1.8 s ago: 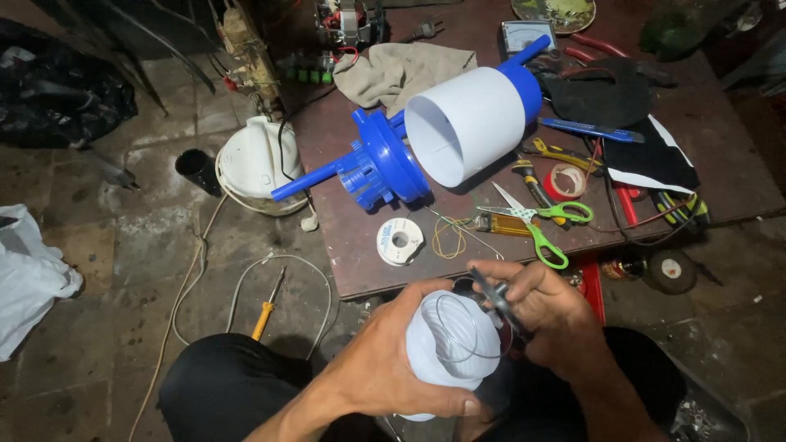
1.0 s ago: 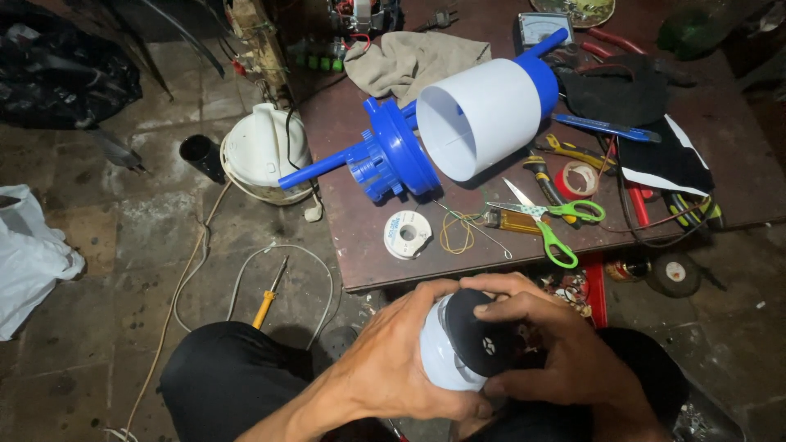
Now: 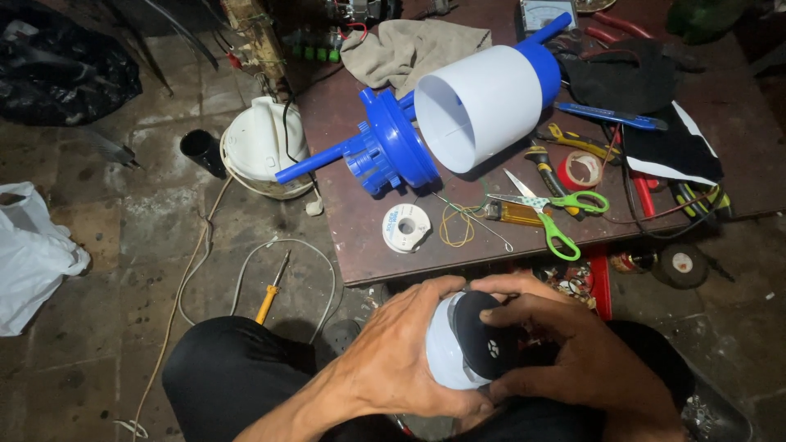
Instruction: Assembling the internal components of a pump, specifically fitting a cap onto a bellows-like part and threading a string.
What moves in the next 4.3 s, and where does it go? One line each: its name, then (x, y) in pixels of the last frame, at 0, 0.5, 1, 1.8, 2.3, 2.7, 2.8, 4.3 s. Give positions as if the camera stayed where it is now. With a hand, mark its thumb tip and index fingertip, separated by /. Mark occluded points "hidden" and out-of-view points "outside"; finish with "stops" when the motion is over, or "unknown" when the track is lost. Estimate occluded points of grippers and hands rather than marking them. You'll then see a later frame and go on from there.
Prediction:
white ribbed plastic bellows: (448, 346) (452, 344) (451, 348) (446, 345) (434, 334) (426, 334) (428, 334) (447, 371)
black round valve cap: (484, 334) (477, 333) (476, 335) (467, 333) (461, 324) (452, 321) (452, 321) (479, 369)
left hand: (478, 409)/(464, 280) (495, 390)/(477, 286) (498, 393)/(460, 268) (495, 397)/(437, 267) (475, 382)/(398, 249) (474, 386)/(402, 244) (472, 384)/(405, 246) (476, 430)/(461, 280)
right hand: (493, 397)/(484, 326) (483, 392)/(475, 322) (491, 393)/(472, 328) (481, 394)/(469, 333) (479, 369)/(465, 321) (472, 354)/(443, 327) (472, 351)/(440, 328) (494, 428)/(454, 360)

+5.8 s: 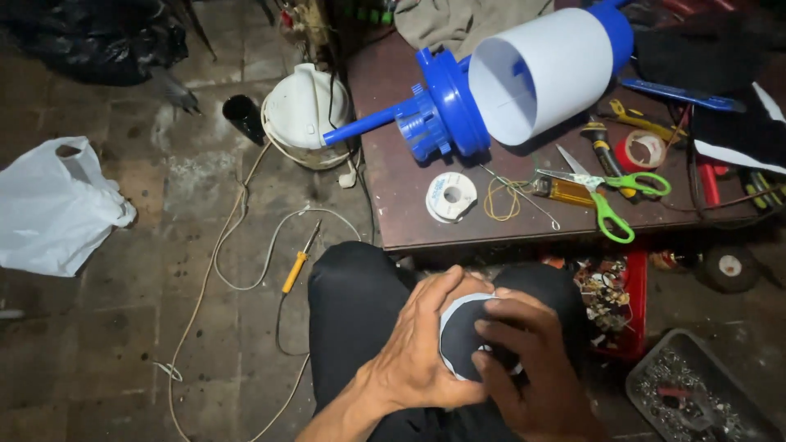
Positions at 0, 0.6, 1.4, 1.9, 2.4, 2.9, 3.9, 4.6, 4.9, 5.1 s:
white ribbed plastic bellows: (462, 322) (478, 318) (486, 317) (490, 316) (492, 311) (487, 313) (483, 321) (491, 303) (496, 302) (497, 301)
black round valve cap: (475, 340) (491, 360) (499, 348) (501, 352) (503, 348) (503, 361) (510, 370) (514, 354) (515, 342) (512, 339)
left hand: (493, 360)/(453, 275) (503, 418)/(450, 315) (457, 352)/(457, 347) (455, 352)/(455, 356) (463, 340)/(461, 350) (485, 341)/(474, 329) (495, 359)/(480, 337) (499, 317)/(493, 304) (499, 314)/(493, 301) (492, 316)/(489, 300)
right hand: (484, 357)/(482, 327) (496, 369)/(493, 349) (498, 348)/(496, 330) (501, 356)/(500, 340) (500, 349)/(496, 333) (507, 360)/(504, 355) (538, 342)/(526, 334) (493, 425)/(535, 339) (495, 398)/(525, 329) (491, 396)/(519, 325)

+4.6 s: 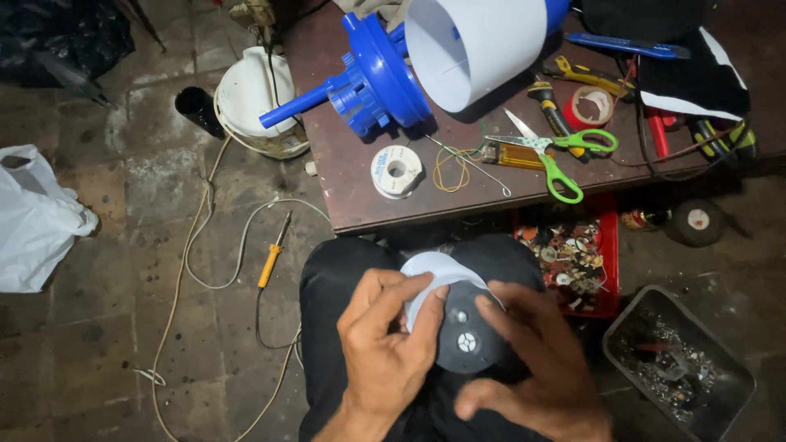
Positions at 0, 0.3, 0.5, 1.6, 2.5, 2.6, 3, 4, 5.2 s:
white ribbed plastic bellows: (437, 277) (441, 276) (442, 275) (441, 273) (455, 273) (453, 275) (459, 277) (466, 277) (449, 311)
black round valve cap: (462, 327) (462, 315) (459, 312) (452, 307) (455, 301) (454, 302) (457, 306) (461, 305) (449, 279)
left hand: (441, 291)/(433, 278) (441, 288)/(435, 275) (435, 291)/(432, 275) (432, 289)/(432, 282) (455, 310)/(448, 253) (456, 311)/(446, 253) (460, 310)/(450, 258) (463, 310)/(453, 258) (455, 282)/(453, 239)
right hand: (451, 399)/(485, 310) (448, 372)/(474, 301) (443, 370)/(467, 298) (435, 363)/(460, 297) (456, 349)/(468, 291) (458, 360)/(484, 290) (496, 317)/(511, 341) (496, 321)/(513, 351) (491, 298)/(485, 318)

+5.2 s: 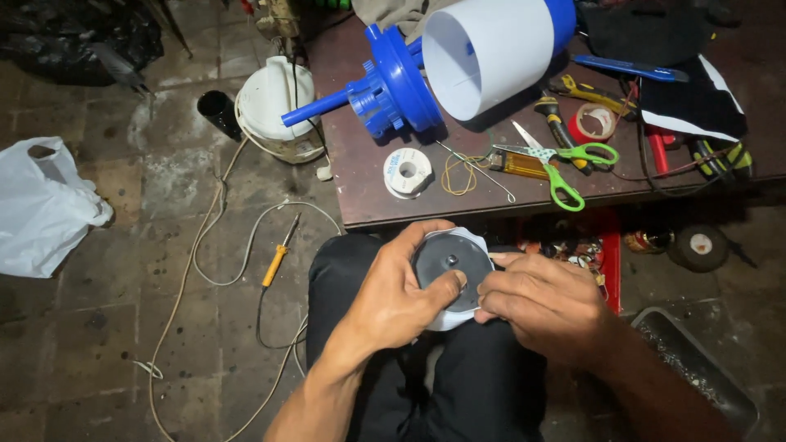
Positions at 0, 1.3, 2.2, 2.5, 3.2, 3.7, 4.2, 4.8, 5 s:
white ribbed plastic bellows: (451, 301) (449, 303) (445, 301) (428, 306) (425, 302) (424, 295) (432, 301) (436, 327) (437, 325)
black round valve cap: (452, 270) (456, 268) (455, 265) (459, 262) (462, 257) (470, 261) (473, 277) (491, 288) (464, 294)
left hand: (458, 274)/(458, 235) (459, 274)/(446, 240) (454, 269)/(442, 238) (459, 280)/(439, 241) (463, 280)/(443, 236) (474, 280)/(445, 251) (487, 286)/(456, 261) (487, 280)/(452, 290) (474, 275)/(431, 261)
right hand: (491, 288)/(485, 309) (461, 320)/(488, 305) (448, 309)/(467, 310) (429, 314)/(446, 302) (427, 328)/(455, 292) (449, 301)/(458, 295) (468, 310)/(478, 305) (477, 328)/(491, 315) (485, 336)/(492, 352)

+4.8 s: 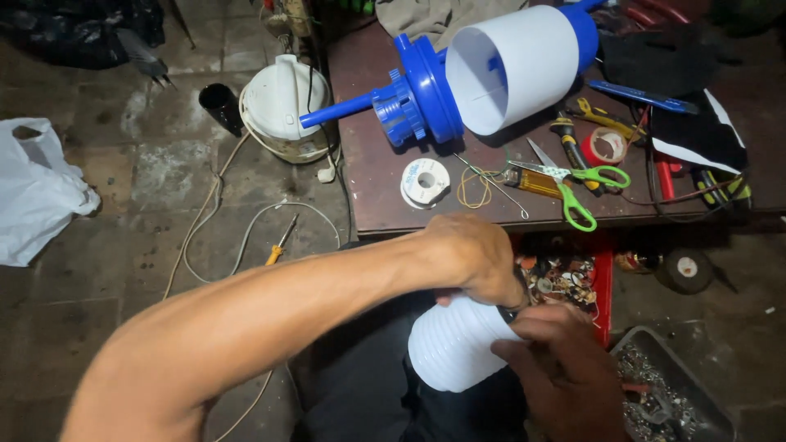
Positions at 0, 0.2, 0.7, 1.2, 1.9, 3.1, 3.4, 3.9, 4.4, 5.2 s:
white ribbed plastic bellows: (457, 344) (457, 341) (472, 353) (471, 365) (468, 340) (471, 319) (432, 320) (417, 308) (437, 307) (445, 292)
black round valve cap: (513, 307) (485, 311) (480, 361) (474, 375) (473, 363) (500, 289) (448, 269) (433, 264) (449, 274) (483, 283)
green rubber band: hidden hidden hidden hidden hidden hidden hidden hidden (511, 136) (449, 283)
left hand: (514, 299)/(475, 307) (503, 295)/(453, 276) (481, 350)/(492, 302) (471, 369)/(494, 318) (468, 353)/(496, 295) (493, 377)/(464, 255) (446, 361)/(426, 249) (428, 340)/(416, 236) (446, 346)/(437, 247) (449, 333)/(436, 243)
right hand: (496, 346)/(512, 334) (502, 354)/(508, 370) (508, 403)/(494, 400) (513, 439)/(481, 416) (481, 398)/(477, 408) (517, 335)/(519, 325) (518, 196)/(522, 181) (498, 165)/(505, 167) (544, 134)/(538, 128) (460, 327)/(465, 242)

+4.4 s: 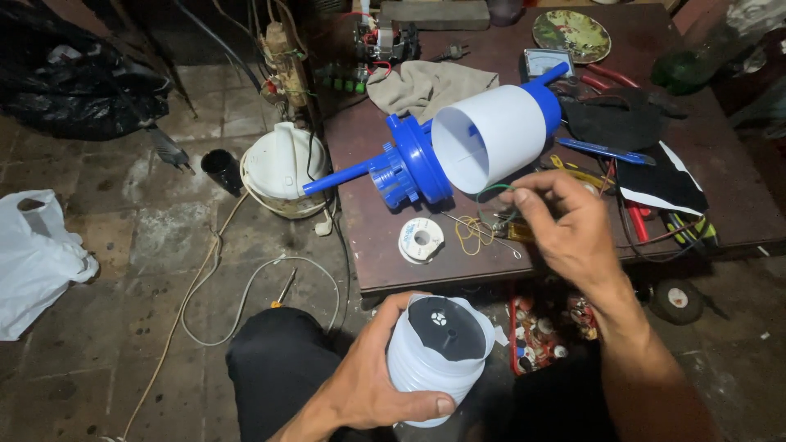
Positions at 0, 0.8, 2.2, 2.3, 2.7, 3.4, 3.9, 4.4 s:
white ribbed plastic bellows: (437, 361) (444, 344) (393, 314) (385, 313) (382, 329) (378, 341) (389, 352) (380, 341)
black round valve cap: (446, 328) (478, 333) (400, 285) (393, 285) (384, 285) (372, 281) (374, 318) (372, 302)
green rubber band: (490, 196) (447, 335) (453, 324) (450, 328) (454, 339) (456, 318) (472, 329) (482, 357)
left hand: (448, 401)/(433, 302) (450, 384)/(431, 298) (428, 342)/(357, 268) (423, 343)/(352, 267) (405, 353)/(354, 269) (377, 352)/(368, 271) (390, 407)/(352, 272) (390, 376)/(350, 269)
right hand: (518, 195)/(513, 189) (460, 378)/(458, 294) (455, 361)/(480, 355) (462, 367)/(483, 364) (505, 408)/(508, 401) (526, 367)/(520, 360) (521, 305)/(526, 260) outside/(606, 423)

